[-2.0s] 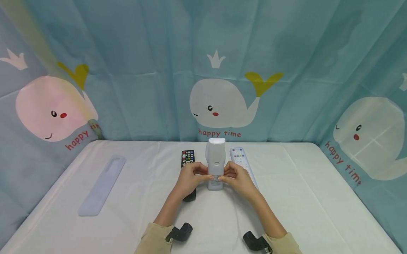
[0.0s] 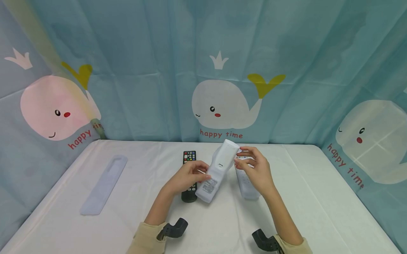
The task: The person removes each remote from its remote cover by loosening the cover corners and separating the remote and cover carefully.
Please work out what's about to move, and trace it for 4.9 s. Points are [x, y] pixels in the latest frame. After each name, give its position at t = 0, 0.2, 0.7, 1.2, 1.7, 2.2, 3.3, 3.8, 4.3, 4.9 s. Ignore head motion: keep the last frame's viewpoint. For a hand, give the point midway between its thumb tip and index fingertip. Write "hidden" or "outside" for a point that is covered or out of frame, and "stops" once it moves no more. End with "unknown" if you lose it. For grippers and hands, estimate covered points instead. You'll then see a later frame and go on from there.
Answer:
white remote control: [219, 169] [219, 171] [219, 174] [221, 169] [222, 167] [222, 168] [223, 167] [224, 167] [226, 166] [229, 165]
translucent silicone remote cover: [214, 178] [214, 179] [212, 178] [214, 172] stops
left hand: [207, 175] [206, 176] [205, 172] [198, 172] [190, 174] [188, 175] [185, 174] [184, 174] [183, 174] [185, 171]
right hand: [234, 156] [234, 155] [232, 160] [235, 159] [238, 158] [238, 158] [239, 158] [240, 158] [243, 157] [245, 155]

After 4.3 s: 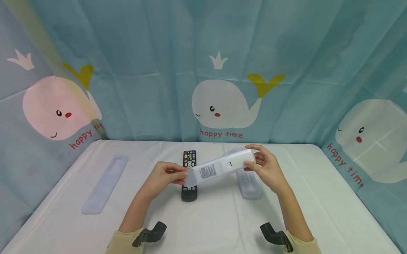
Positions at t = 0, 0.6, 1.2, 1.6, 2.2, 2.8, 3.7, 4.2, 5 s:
white remote control: [226, 165] [228, 164] [227, 164] [228, 164] [229, 163] [230, 163] [232, 162] [235, 161] [240, 160]
translucent silicone remote cover: [213, 169] [212, 169] [213, 169] [212, 169] [211, 169] [210, 169] [208, 169] [206, 170] [204, 170]
right hand: [242, 156] [245, 154] [244, 154] [244, 154] [246, 154] [247, 154] [250, 153] [252, 153] [257, 152]

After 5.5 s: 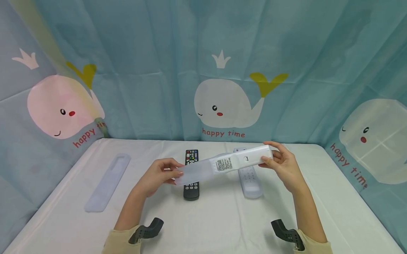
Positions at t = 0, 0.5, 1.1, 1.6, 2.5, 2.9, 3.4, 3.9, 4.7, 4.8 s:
white remote control: [242, 159] [242, 159] [239, 162] [237, 162] [235, 163] [237, 163] [239, 160] [239, 157] [242, 154] [244, 152]
translucent silicone remote cover: [205, 169] [206, 169] [205, 184] [204, 187] [204, 189] [203, 189] [202, 189] [201, 186] [198, 183] [196, 182]
left hand: [179, 172] [181, 173] [199, 181] [203, 182] [204, 183] [203, 183] [201, 182] [199, 179] [196, 176] [195, 176]
right hand: [259, 152] [260, 150] [258, 149] [254, 149] [251, 151] [254, 150] [258, 147] [259, 145] [265, 143] [267, 142]

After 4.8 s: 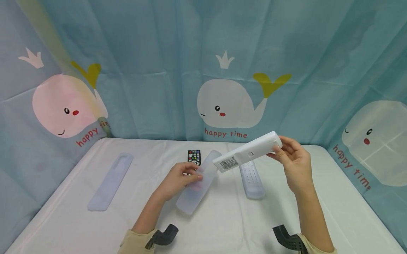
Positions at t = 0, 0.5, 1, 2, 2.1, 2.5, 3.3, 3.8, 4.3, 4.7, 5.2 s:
white remote control: [247, 152] [248, 154] [244, 155] [234, 158] [234, 161] [229, 164] [223, 169] [221, 173] stops
translucent silicone remote cover: [199, 182] [194, 178] [189, 177] [180, 174] [181, 174] [176, 171] [167, 172] [160, 175] [153, 178] [147, 178] [145, 177]
left hand: [197, 176] [191, 172] [186, 169] [178, 166] [177, 166] [172, 164] [163, 164] [155, 167] [148, 170] [141, 169] [135, 169]
right hand: [270, 142] [267, 144] [258, 147] [242, 156] [241, 157] [233, 163] [226, 174] [224, 180] stops

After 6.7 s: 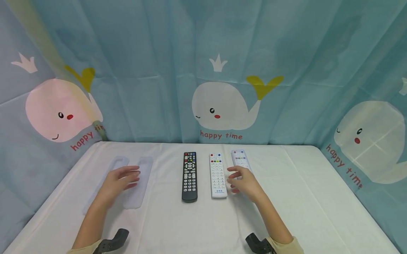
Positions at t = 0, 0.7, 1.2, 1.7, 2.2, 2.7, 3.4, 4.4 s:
white remote in translucent cover: [242, 164] [242, 164] [242, 164] [242, 164] [242, 164] [242, 164] [242, 164] [247, 173]
left hand: [132, 172] [158, 167] [182, 164] [200, 163] [216, 163] [228, 165] [235, 171] [238, 178]
right hand: [224, 177] [233, 171] [240, 167] [245, 164] [249, 162] [252, 161] [251, 164] [248, 172]

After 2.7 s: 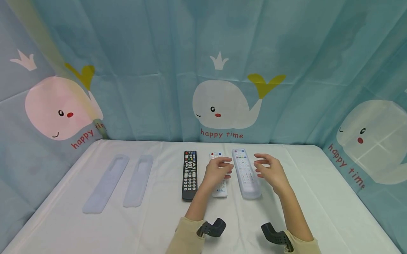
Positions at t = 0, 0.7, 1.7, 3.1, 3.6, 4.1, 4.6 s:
white remote in translucent cover: [245, 174] [245, 174] [247, 173] [248, 166] [248, 166] [248, 164] [247, 163]
left hand: [229, 164] [236, 171] [239, 177] [239, 171] [238, 167] [237, 163] [237, 160]
right hand: [253, 161] [252, 163] [248, 172] [252, 166] [252, 165] [252, 165] [254, 161]

